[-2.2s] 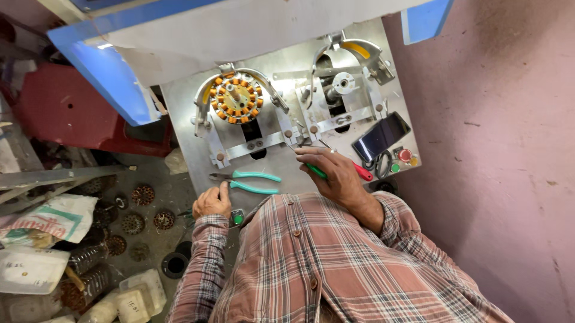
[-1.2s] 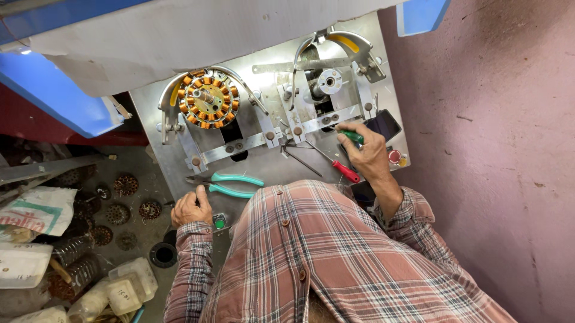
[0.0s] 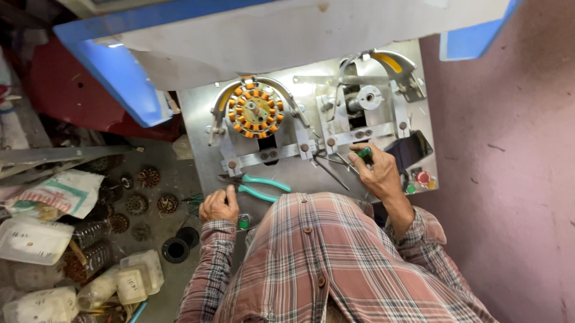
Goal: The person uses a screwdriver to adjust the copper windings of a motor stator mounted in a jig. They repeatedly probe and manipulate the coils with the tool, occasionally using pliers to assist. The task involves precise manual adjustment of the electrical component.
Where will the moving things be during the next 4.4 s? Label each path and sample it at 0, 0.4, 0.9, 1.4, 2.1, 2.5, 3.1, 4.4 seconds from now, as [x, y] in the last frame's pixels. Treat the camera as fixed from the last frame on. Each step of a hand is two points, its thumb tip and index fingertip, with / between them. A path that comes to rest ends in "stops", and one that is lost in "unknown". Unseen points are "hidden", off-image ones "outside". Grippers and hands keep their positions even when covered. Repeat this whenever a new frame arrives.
green-handled screwdriver: [363, 153] [342, 156] [318, 154] [307, 155] [301, 153] stops
right hand: [351, 155]/[353, 148] [329, 158]/[333, 151] [305, 159]/[308, 147] [293, 159]/[296, 148] [289, 159]/[289, 147] [288, 158]/[288, 145] [287, 159]/[288, 145] [288, 163]/[289, 150]

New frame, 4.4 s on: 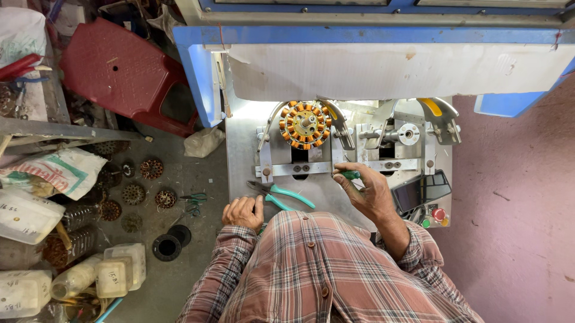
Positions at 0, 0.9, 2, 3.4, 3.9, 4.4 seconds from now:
green-handled screwdriver: [349, 174] [349, 167] [340, 118] [348, 119] [352, 138] [307, 152]
right hand: [335, 180]/[338, 167] [334, 166]/[335, 155] [324, 115]/[326, 109] [331, 116]/[333, 111] [334, 133]/[335, 127] [296, 149]/[294, 138]

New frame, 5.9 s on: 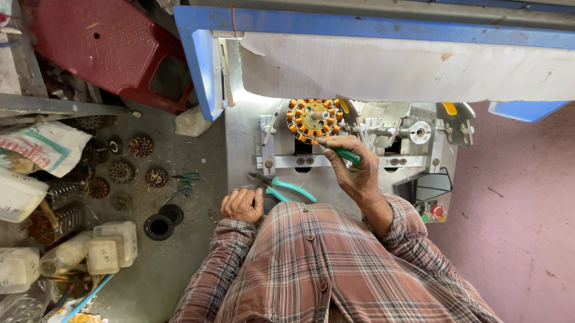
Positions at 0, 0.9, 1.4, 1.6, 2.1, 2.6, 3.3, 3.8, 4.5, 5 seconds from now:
green-handled screwdriver: [346, 154] [357, 146] [352, 148] [344, 149] [328, 151] [356, 140] [341, 141] [354, 132] [347, 131] [357, 134]
right hand: [325, 151]/[329, 143] [339, 146]/[342, 136] [335, 149]/[336, 141] [328, 149]/[330, 144] [328, 149]/[318, 142] [340, 145]/[344, 133] [334, 141]/[331, 135] [343, 138]/[341, 127] [343, 133]/[336, 126] [346, 139]/[347, 130]

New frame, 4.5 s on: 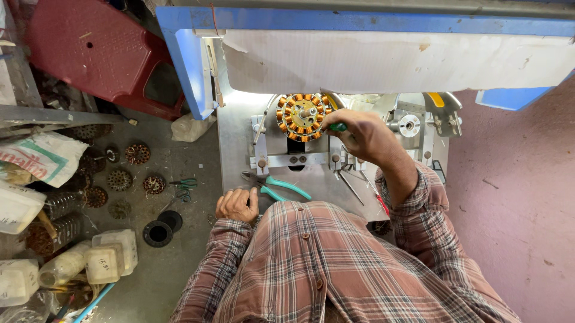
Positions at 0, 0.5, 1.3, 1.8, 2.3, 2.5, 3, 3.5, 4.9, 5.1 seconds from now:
green-handled screwdriver: [337, 127] [346, 130] [364, 182] [359, 191] [347, 179] [345, 178] [342, 176] [342, 178] [332, 182] [331, 184]
right hand: [333, 129]/[326, 123] [336, 135]/[337, 126] [355, 187]/[355, 179] [351, 198]/[351, 188] [340, 187]/[338, 176] [339, 185]/[336, 175] [337, 184]/[334, 173] [337, 185]/[334, 176] [331, 194]/[332, 180] [331, 195]/[334, 185]

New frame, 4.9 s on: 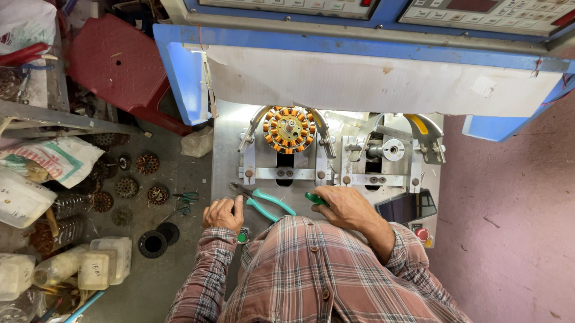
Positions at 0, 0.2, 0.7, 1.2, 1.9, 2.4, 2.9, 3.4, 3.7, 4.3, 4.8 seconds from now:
green-handled screwdriver: [315, 198] [314, 200] [312, 209] [306, 213] [304, 201] [306, 199] [305, 199] [305, 200] [337, 161] hidden hidden
left hand: [241, 197]/[233, 211] [240, 197]/[233, 209] [243, 196]/[234, 207] [246, 197]/[237, 207] [244, 198]/[238, 209] [244, 199]/[238, 208] [244, 198]/[238, 208] [244, 198]/[238, 208] [248, 199]/[240, 210] [308, 154]/[262, 113] [306, 154]/[265, 112]
right hand: [314, 209]/[316, 197] [313, 211]/[317, 201] [310, 217]/[313, 209] [303, 220]/[305, 212] [302, 208]/[301, 199] [303, 204]/[302, 195] [303, 206]/[302, 196] [303, 206]/[302, 197] [330, 164]/[324, 157] [304, 73]/[308, 68] [304, 72]/[308, 68]

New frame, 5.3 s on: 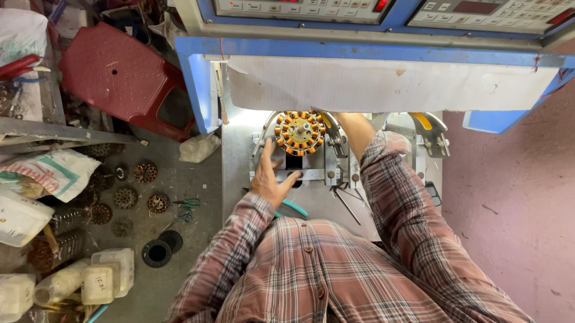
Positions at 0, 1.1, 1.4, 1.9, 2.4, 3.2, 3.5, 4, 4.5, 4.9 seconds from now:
green-handled screwdriver: hidden [372, 171] [365, 176] [321, 197] [318, 202] [319, 202] [319, 202] [318, 203] [317, 204] [339, 185]
left hand: [298, 175]/[268, 140] [256, 245]/[248, 224] [255, 245]/[247, 222] [260, 239]/[247, 219] [259, 240]/[249, 219] [255, 241]/[250, 218] [258, 240]/[251, 219] [263, 232]/[248, 214] stops
right hand: [309, 75]/[312, 72] [352, 162]/[352, 155] [346, 169]/[346, 162] [318, 204]/[321, 193] [314, 214]/[323, 202] [314, 214]/[324, 202] [314, 214]/[325, 202] [312, 215]/[323, 202] [316, 214]/[323, 202] [337, 193]/[344, 187]

